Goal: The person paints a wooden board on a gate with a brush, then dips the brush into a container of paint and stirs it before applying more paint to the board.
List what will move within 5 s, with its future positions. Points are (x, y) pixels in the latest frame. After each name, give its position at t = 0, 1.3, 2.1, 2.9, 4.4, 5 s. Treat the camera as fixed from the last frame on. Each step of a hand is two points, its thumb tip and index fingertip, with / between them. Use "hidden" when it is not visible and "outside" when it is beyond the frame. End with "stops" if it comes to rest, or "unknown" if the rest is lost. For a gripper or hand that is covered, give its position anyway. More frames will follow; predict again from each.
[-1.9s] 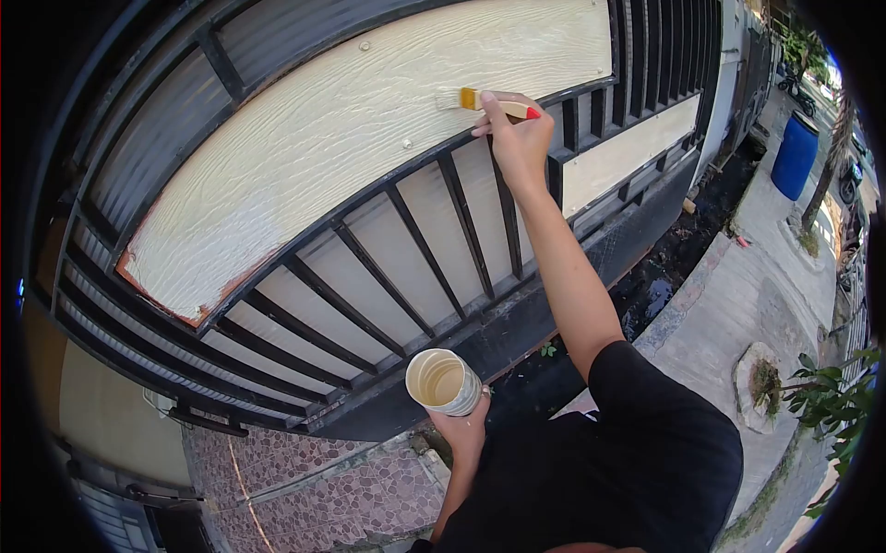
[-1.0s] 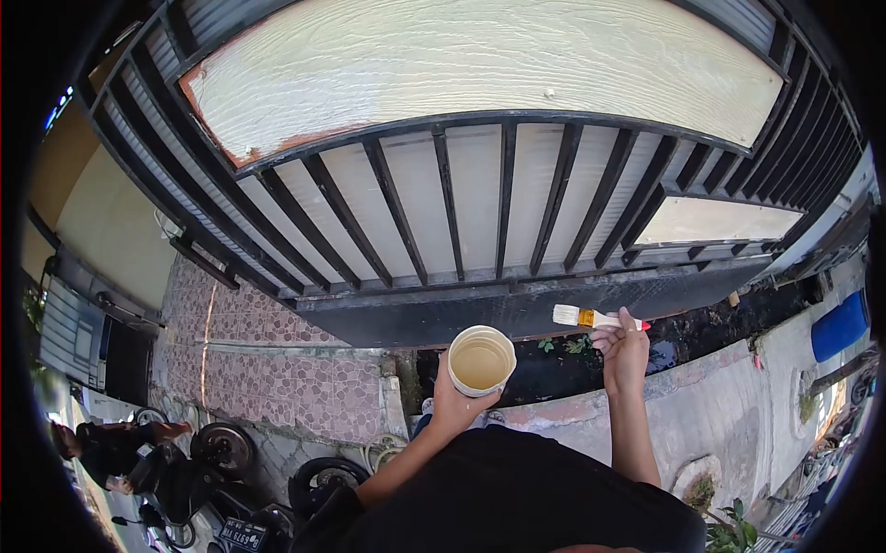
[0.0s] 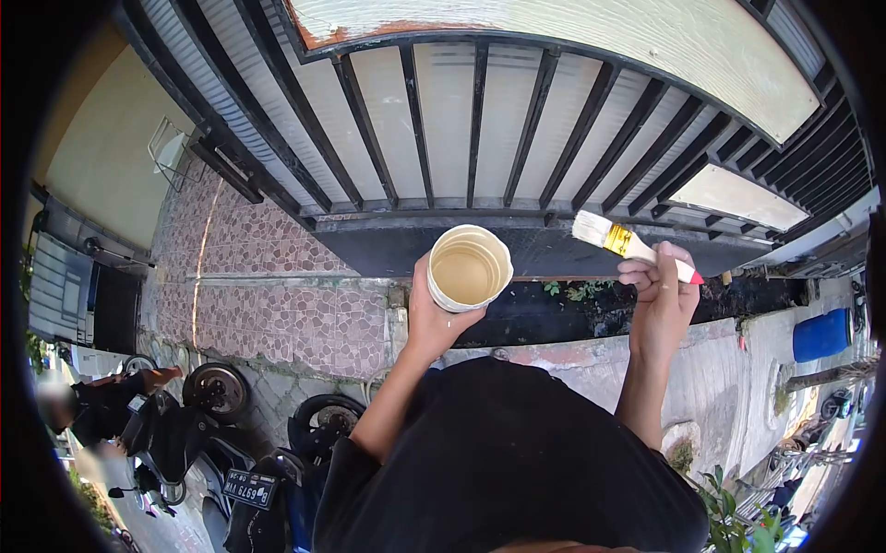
paintbrush with red-tipped wooden handle: (638, 249) (477, 301) (477, 300) (503, 270) (500, 249) (534, 243)
small ribbed white paint container: (468, 270) (464, 298) (461, 298) (471, 276) (472, 255) (498, 253)
left hand: (484, 305)/(447, 253) (475, 300)/(440, 246) (472, 300)/(439, 246) (464, 306)/(437, 252) (464, 288)/(439, 233) (496, 287)/(471, 236)
right hand: (667, 248)/(655, 242) (503, 310)/(500, 299) (494, 306)/(491, 293) (514, 276)/(520, 258) (509, 249)/(512, 246) (537, 251)/(540, 241)

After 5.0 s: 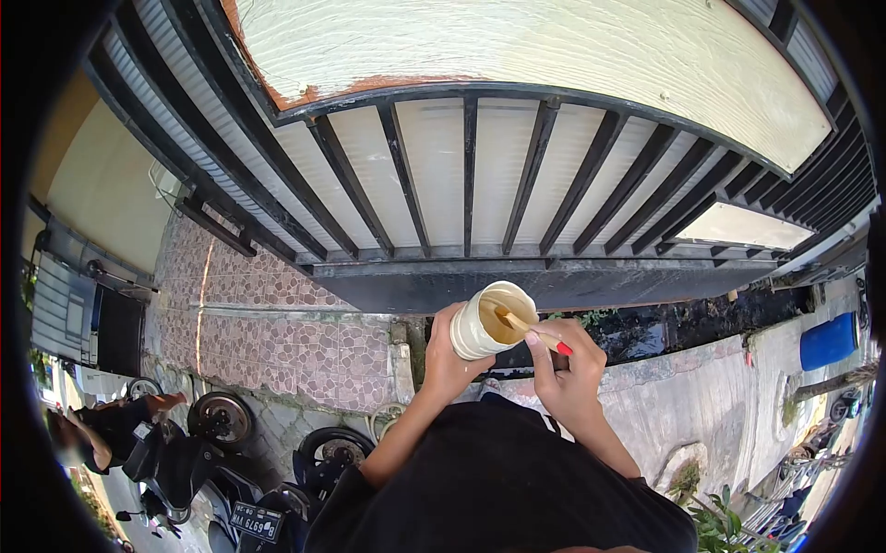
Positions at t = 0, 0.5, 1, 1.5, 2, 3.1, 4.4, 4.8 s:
paintbrush with red-tipped wooden handle: (526, 329) (542, 308) (493, 259) outside outside outside outside outside
small ribbed white paint container: (493, 321) (489, 318) (440, 297) (406, 296) (394, 294) stops
left hand: (491, 354)/(464, 304) (491, 352)/(463, 303) (447, 334)/(412, 287) (415, 330)/(379, 286) (404, 326)/(369, 285) (409, 326)/(374, 284) stops
right hand: (529, 337)/(533, 327) (578, 293)/(559, 300) (516, 243)/(506, 252) outside outside outside outside outside

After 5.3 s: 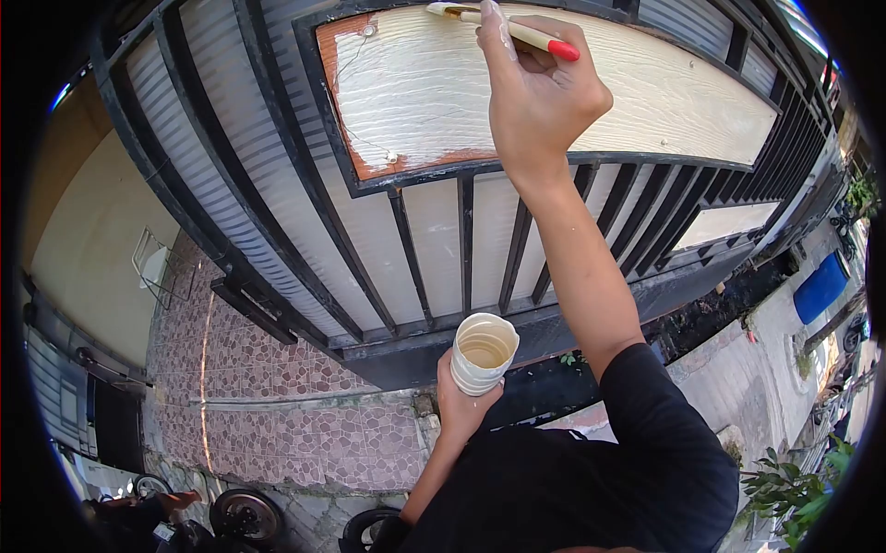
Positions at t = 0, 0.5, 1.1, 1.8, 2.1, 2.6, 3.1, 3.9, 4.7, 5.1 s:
paintbrush with red-tipped wooden handle: (498, 25) (510, 39) (507, 40) (435, 25) (381, 29) (415, 59) (397, 85) (439, 61) (371, 75) (375, 72)
right hand: (475, 18)/(502, 25) (489, 28)/(512, 37) (506, 28)/(522, 39) (426, 17)/(448, 26) (377, 22)/(402, 26) (397, 55)/(426, 52) (391, 84)/(406, 72) (421, 58)/(437, 50) (357, 79)/(366, 76) (365, 76)/(377, 71)

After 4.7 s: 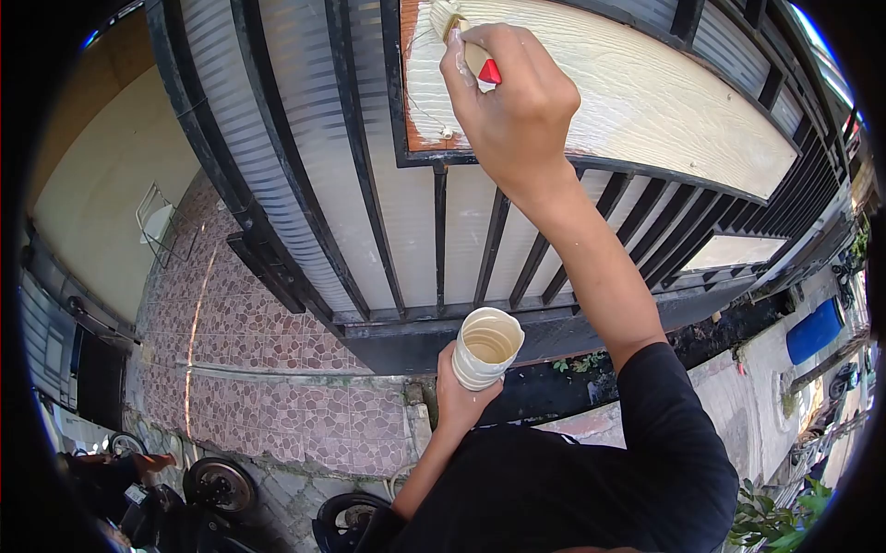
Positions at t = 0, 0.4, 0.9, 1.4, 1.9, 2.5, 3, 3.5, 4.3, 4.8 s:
paintbrush with red-tipped wooden handle: (467, 44) (474, 42) (532, 67) (493, 16) (459, 27) (561, 38) (590, 64) (668, 90) (695, 116) (542, 69)
right hand: (450, 46)/(464, 44) (462, 44)/(478, 42) (525, 59)/(540, 56) (478, 9)/(501, 14) (442, 21)/(475, 32) (549, 26)/(571, 49) (572, 53)/(590, 58) (666, 78)/(669, 83) (691, 106)/(693, 108) (539, 72)/(546, 66)

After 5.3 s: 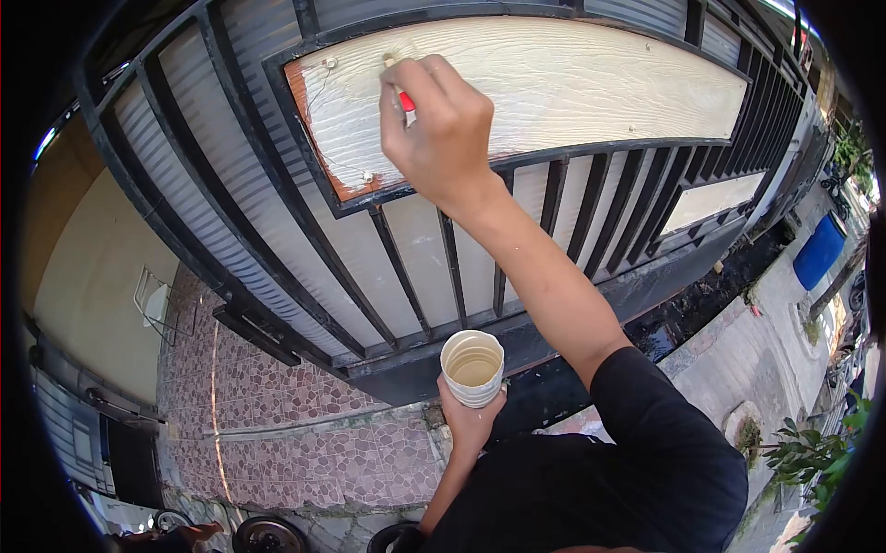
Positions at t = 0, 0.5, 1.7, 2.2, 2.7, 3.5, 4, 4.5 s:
paintbrush with red-tipped wooden handle: (397, 80) (621, 117) (548, 231) (549, 344) (514, 389) (508, 396) (510, 377) (509, 374)
small ribbed white paint container: (472, 368) (468, 371) (493, 365) (489, 375) (492, 394) (492, 394) (488, 393) (483, 392)
left hand: (504, 388)/(460, 365) (500, 388)/(456, 369) (517, 385)/(469, 361) (504, 383)/(452, 364) (499, 389)/(452, 367) (498, 389)/(451, 366) (495, 389)/(448, 370) (490, 388)/(438, 371)
right hand: (403, 89)/(400, 83) (599, 110)/(604, 105) (557, 220)/(556, 218) (561, 339)/(562, 320) (538, 387)/(529, 380) (535, 396)/(523, 391) (520, 384)/(515, 374) (507, 383)/(507, 363)

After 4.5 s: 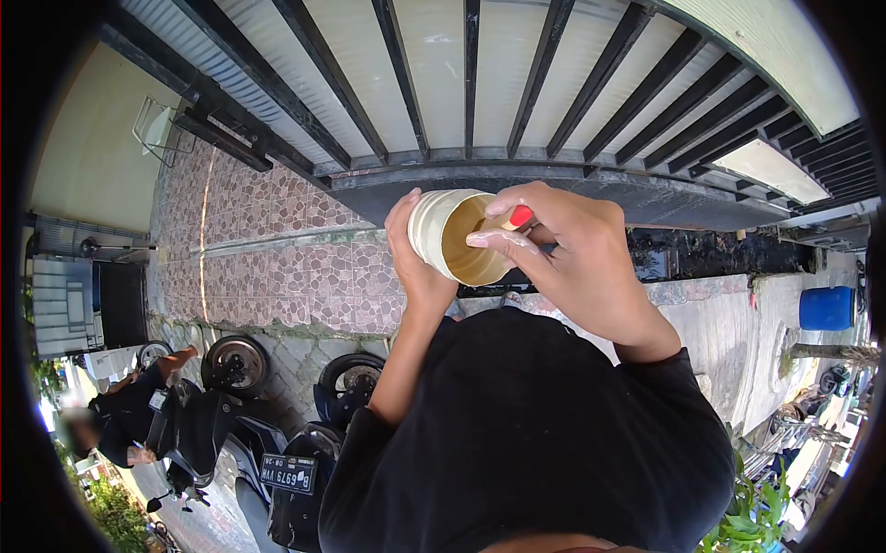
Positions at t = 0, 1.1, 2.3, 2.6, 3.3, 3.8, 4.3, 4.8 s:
paintbrush with red-tipped wooden handle: (493, 225) (457, 238) (467, 248) (520, 242) (506, 242) (429, 201) (363, 167) (419, 203)
small ribbed white paint container: (461, 236) (447, 242) (456, 249) (470, 243) (446, 258) (421, 222) (382, 185) (419, 206)
left hand: (471, 234)/(412, 196) (458, 234)/(403, 199) (464, 247)/(406, 208) (483, 248)/(432, 209) (465, 265)/(413, 235) (443, 238)/(384, 204) (397, 217)/(339, 175) (431, 244)/(376, 198)
right hand: (486, 237)/(495, 209) (449, 247)/(465, 223) (462, 251)/(478, 231) (512, 246)/(530, 225) (492, 248)/(503, 230) (423, 203)/(435, 188) (361, 151)/(377, 149) (425, 196)/(425, 188)

